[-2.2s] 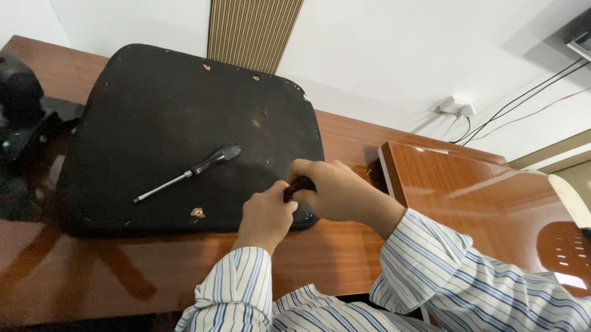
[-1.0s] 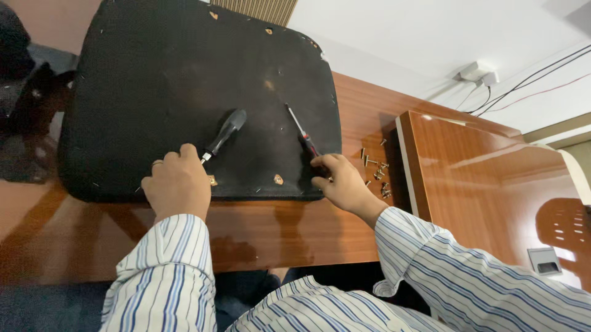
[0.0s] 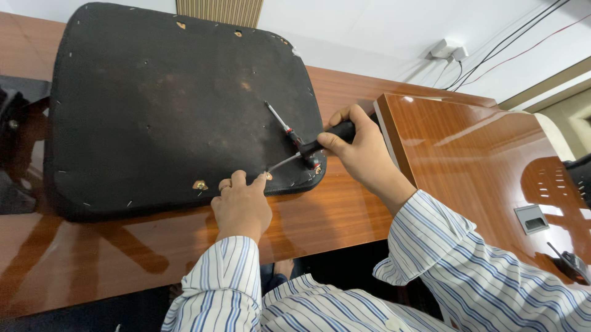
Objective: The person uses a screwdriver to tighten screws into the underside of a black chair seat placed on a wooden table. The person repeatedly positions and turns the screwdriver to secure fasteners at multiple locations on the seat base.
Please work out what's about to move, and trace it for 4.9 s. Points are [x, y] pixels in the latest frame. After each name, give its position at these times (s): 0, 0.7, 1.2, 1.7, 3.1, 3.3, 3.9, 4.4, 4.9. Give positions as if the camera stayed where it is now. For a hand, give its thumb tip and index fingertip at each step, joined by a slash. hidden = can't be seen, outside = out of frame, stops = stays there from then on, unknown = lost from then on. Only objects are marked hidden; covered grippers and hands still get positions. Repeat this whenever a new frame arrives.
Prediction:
black-handled screwdriver: [312, 148] [302, 150] [292, 154] [282, 151] [287, 145] [287, 143] [293, 131] [283, 138] [273, 144]
left hand: [257, 201]/[262, 176] [251, 202]/[259, 178] [251, 197]/[261, 181] [270, 173]/[272, 170] [287, 166]/[286, 157] [287, 159]/[283, 149] [291, 149]/[282, 150] [283, 159]/[278, 165] [281, 159]/[274, 157]
right hand: [320, 135]/[332, 127] [308, 147]/[317, 132] [295, 153]/[301, 133] [280, 156]/[283, 138] [281, 161]/[286, 154] [282, 161]/[284, 152] [277, 138]/[291, 129] [293, 158]/[277, 163] [278, 157]/[277, 146]

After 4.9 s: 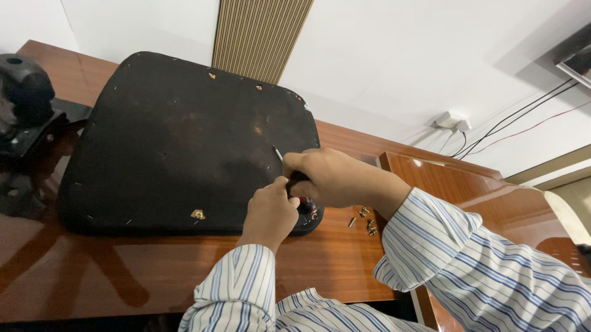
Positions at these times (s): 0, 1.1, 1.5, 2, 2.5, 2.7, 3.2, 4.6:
black-handled screwdriver: [295, 180] [293, 181] [305, 191] [304, 194] [301, 198] [301, 198] [300, 198] [300, 185]
left hand: [295, 197]/[288, 195] [300, 197]/[290, 203] [265, 224]/[260, 206] [287, 236]/[275, 196] [286, 236]/[277, 194] [286, 237]/[277, 197] [286, 234]/[276, 197] [282, 205]/[285, 198]
right hand: [294, 194]/[294, 184] [288, 189]/[296, 181] [317, 189]/[316, 173] [326, 195]/[324, 181] [317, 201]/[322, 187] [312, 201]/[318, 190] [311, 207]/[318, 192] [303, 186]/[303, 167]

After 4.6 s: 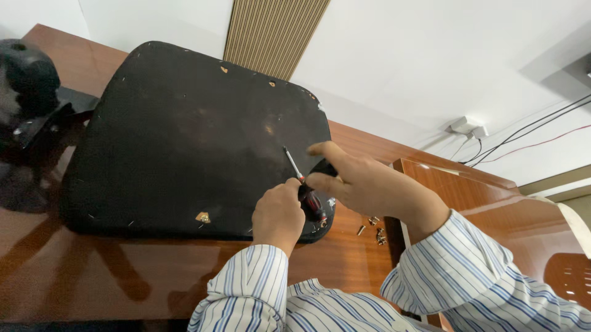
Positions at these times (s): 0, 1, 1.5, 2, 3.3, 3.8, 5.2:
black-handled screwdriver: [313, 178] [314, 175] [315, 172] [313, 174] [260, 158] stops
red-and-black-handled screwdriver: [303, 182] [303, 182] [303, 182] [303, 182] [312, 175] [327, 198] [319, 207]
left hand: [294, 197]/[297, 191] [307, 194]/[302, 187] [306, 192]/[300, 180] [308, 190]/[301, 182] [263, 213]/[248, 187] [285, 224]/[278, 199] [304, 232]/[293, 197]
right hand: [317, 180]/[318, 161] [316, 179]/[317, 163] [312, 178]/[314, 158] [315, 184]/[309, 174] [319, 209]/[314, 194] [352, 195]/[351, 188] [329, 220]/[329, 202]

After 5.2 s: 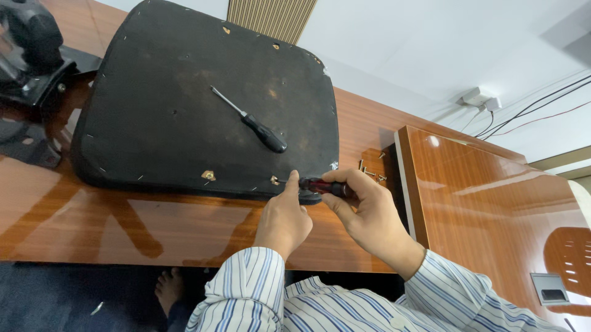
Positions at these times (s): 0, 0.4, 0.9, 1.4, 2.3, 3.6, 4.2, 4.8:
red-and-black-handled screwdriver: [314, 184] [307, 179] [294, 174] [299, 171] [303, 170] [305, 169] [303, 171] [303, 165]
left hand: [300, 209]/[290, 173] [299, 204]/[285, 170] [299, 177]/[294, 163] [303, 181]/[298, 174] [302, 180]/[305, 175] [306, 181]/[297, 180] [301, 178]/[292, 173] [304, 179]/[292, 168]
right hand: [325, 198]/[326, 179] [324, 187]/[317, 164] [300, 169]/[298, 167] [295, 173]/[292, 166] [315, 175]/[305, 176] [314, 167]/[312, 159] [302, 162]/[305, 148] [311, 157]/[316, 145]

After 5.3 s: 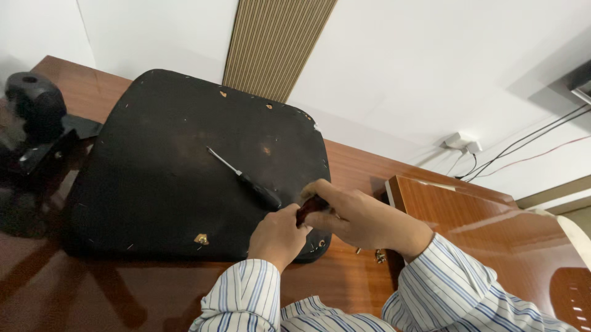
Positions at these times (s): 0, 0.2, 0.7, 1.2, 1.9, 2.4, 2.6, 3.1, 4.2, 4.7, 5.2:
red-and-black-handled screwdriver: [304, 212] [302, 212] [299, 214] [296, 209] [298, 207] [298, 210] [301, 201] [307, 212] [297, 205] [294, 213] [294, 204]
left hand: [307, 222]/[301, 225] [308, 219]/[301, 215] [305, 219]/[296, 215] [297, 221]/[290, 214] [299, 217]/[288, 215] [301, 219]/[289, 215] [303, 220]/[290, 215] [305, 224]/[295, 220] [292, 220]/[286, 218] [301, 224]/[293, 214] [302, 220]/[290, 212]
right hand: [313, 216]/[306, 202] [311, 211]/[311, 208] [303, 211]/[306, 211] [304, 200]/[311, 198] [306, 215]/[300, 197] [310, 218]/[302, 212] [299, 213]/[295, 192] [309, 217]/[299, 196] [300, 218]/[293, 204] [300, 226]/[293, 215] [301, 204]/[301, 190]

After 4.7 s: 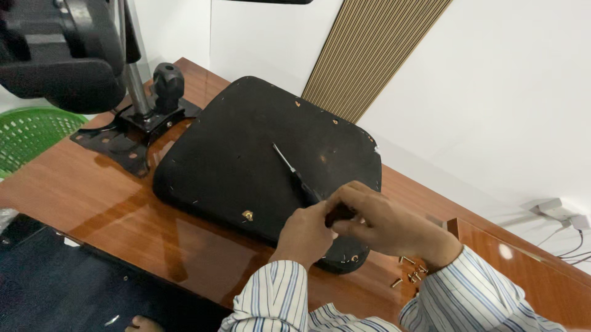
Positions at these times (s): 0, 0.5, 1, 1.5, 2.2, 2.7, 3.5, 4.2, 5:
red-and-black-handled screwdriver: [333, 216] [336, 208] [336, 200] [341, 221] [339, 217] [338, 209] stops
left hand: [337, 231]/[333, 220] [340, 228]/[331, 218] [334, 218]/[328, 207] [340, 230]/[336, 222] [341, 229]/[329, 219] [340, 216]/[333, 204] [343, 225]/[331, 217] [342, 223]/[335, 213] [338, 224]/[330, 211]
right hand: [335, 226]/[331, 216] [342, 208]/[346, 196] [341, 206]/[339, 182] [336, 222]/[334, 222] [345, 226]/[338, 223] [347, 211]/[341, 211] [350, 195]/[351, 196] [345, 202]/[346, 201] [339, 205]/[344, 180]

